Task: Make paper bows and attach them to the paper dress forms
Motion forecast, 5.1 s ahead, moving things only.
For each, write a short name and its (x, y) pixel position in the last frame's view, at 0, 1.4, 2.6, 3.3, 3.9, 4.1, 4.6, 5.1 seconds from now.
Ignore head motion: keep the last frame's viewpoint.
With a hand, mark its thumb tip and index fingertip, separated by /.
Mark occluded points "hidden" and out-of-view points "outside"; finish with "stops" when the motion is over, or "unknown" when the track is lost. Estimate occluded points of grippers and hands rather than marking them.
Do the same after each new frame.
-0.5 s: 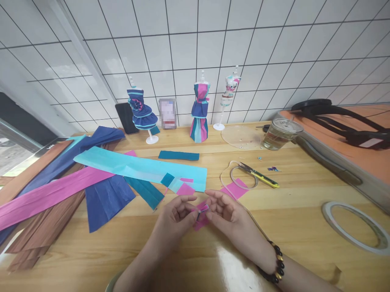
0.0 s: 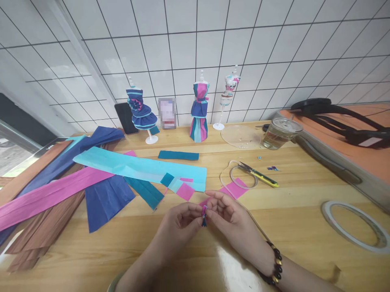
left hand: (207, 218)/(208, 215) (202, 213)/(205, 221) (200, 218)/(205, 228) (196, 212)/(201, 216) (201, 219)/(206, 217) (199, 218)/(204, 220) (197, 218)/(199, 226) (200, 217)/(200, 224)
right hand: (206, 208)/(206, 195) (206, 213)/(204, 197) (207, 216)/(202, 198) (206, 214)/(203, 198) (205, 218)/(200, 199) (206, 217)/(201, 198) stops

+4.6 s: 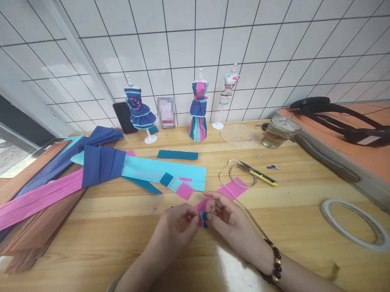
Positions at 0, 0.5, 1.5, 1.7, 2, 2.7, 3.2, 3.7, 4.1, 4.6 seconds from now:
left hand: (197, 218)/(198, 225) (200, 217)/(199, 223) (202, 217)/(203, 212) (203, 218)/(203, 223) (203, 221)/(202, 225) (201, 218)/(198, 222) (202, 220)/(199, 225) (200, 218)/(197, 223) (199, 218)/(197, 223) (203, 218)/(200, 214)
right hand: (207, 214)/(204, 195) (206, 215)/(202, 196) (206, 215)/(202, 197) (206, 216)/(202, 197) (206, 219)/(201, 198) (207, 217)/(202, 197) (206, 223)/(201, 199) (205, 221)/(201, 199) (203, 215)/(202, 197) (204, 213)/(202, 196)

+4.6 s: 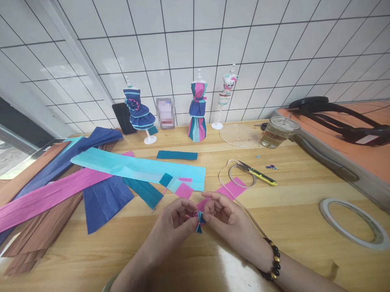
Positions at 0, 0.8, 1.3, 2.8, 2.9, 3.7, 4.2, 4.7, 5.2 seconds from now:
left hand: (202, 218)/(199, 214) (202, 219)/(201, 222) (197, 217)/(196, 221) (202, 217)/(201, 221) (203, 219)/(204, 219) (203, 220)/(201, 226) (201, 217)/(202, 221) (198, 213)/(197, 219) (201, 222)/(200, 227)
right hand: (203, 213)/(201, 196) (206, 213)/(202, 196) (207, 217)/(199, 197) (206, 214)/(202, 197) (205, 214)/(202, 197) (205, 219)/(199, 200) (205, 214)/(202, 197) (204, 218)/(201, 199) (206, 221)/(200, 200)

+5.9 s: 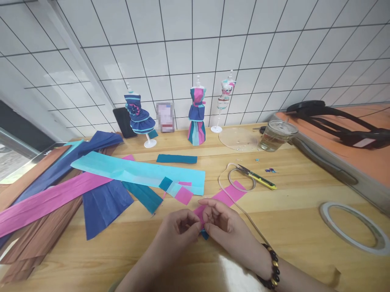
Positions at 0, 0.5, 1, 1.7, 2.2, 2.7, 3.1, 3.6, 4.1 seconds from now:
pink and teal layered paper bow: (204, 230) (203, 230) (204, 221) (198, 219) (204, 233) (203, 234) (201, 225) (200, 221) (203, 225)
left hand: (203, 223)/(202, 231) (203, 223)/(204, 230) (201, 218)/(203, 220) (198, 218)/(193, 198) (203, 236)/(199, 202) (202, 236)/(199, 202) (199, 226)/(196, 201) (198, 217)/(194, 200) (199, 218)/(196, 202)
right hand: (204, 225)/(199, 205) (203, 224)/(198, 204) (206, 211)/(204, 198) (200, 224)/(199, 205) (205, 224)/(202, 209) unknown

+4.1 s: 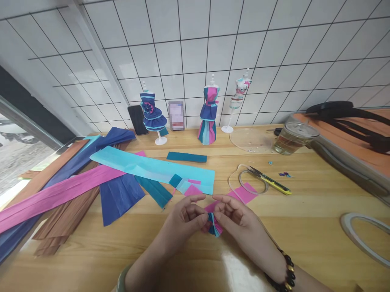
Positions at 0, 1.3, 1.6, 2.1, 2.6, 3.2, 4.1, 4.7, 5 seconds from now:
pink and teal layered paper bow: (213, 223) (210, 219) (208, 216) (209, 218) (208, 219) (208, 220) (209, 222) stops
left hand: (210, 215)/(206, 200) (215, 224)/(207, 199) (211, 219)/(204, 197) (214, 224)/(208, 201) (212, 219)/(211, 220) (211, 220)/(210, 218) (212, 219)/(211, 219) (209, 219)/(207, 220) (211, 222)/(208, 222)

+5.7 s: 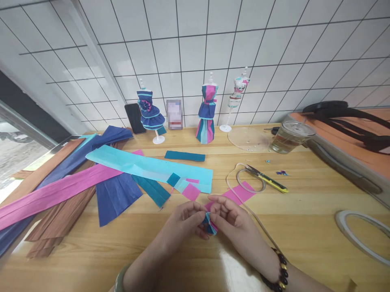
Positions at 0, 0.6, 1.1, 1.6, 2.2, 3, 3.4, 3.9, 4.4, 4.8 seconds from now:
pink and teal layered paper bow: (209, 222) (208, 218) (203, 210) (208, 211) (205, 214) (188, 202) (189, 201) (184, 200) (183, 202) (185, 203)
yellow and black thread snips: (267, 179) (267, 179) (267, 179) (267, 179) (267, 179) (263, 177) (280, 171) (210, 214) (197, 213) (198, 213)
left hand: (210, 213)/(209, 217) (211, 215)/(206, 218) (203, 205)/(199, 210) (209, 214)/(207, 210) (209, 219)/(208, 217) (190, 202)/(187, 204) (190, 203)/(187, 206) (180, 201)/(179, 201) (181, 203)/(181, 202) (182, 205)/(182, 205)
right hand: (211, 211)/(208, 199) (213, 208)/(210, 197) (208, 215)/(208, 198) (211, 210)/(210, 196) (210, 216)/(207, 198) (273, 186)/(264, 183) (289, 175)/(281, 168) (216, 222)/(210, 224) (202, 216)/(201, 232) (202, 216)/(204, 233)

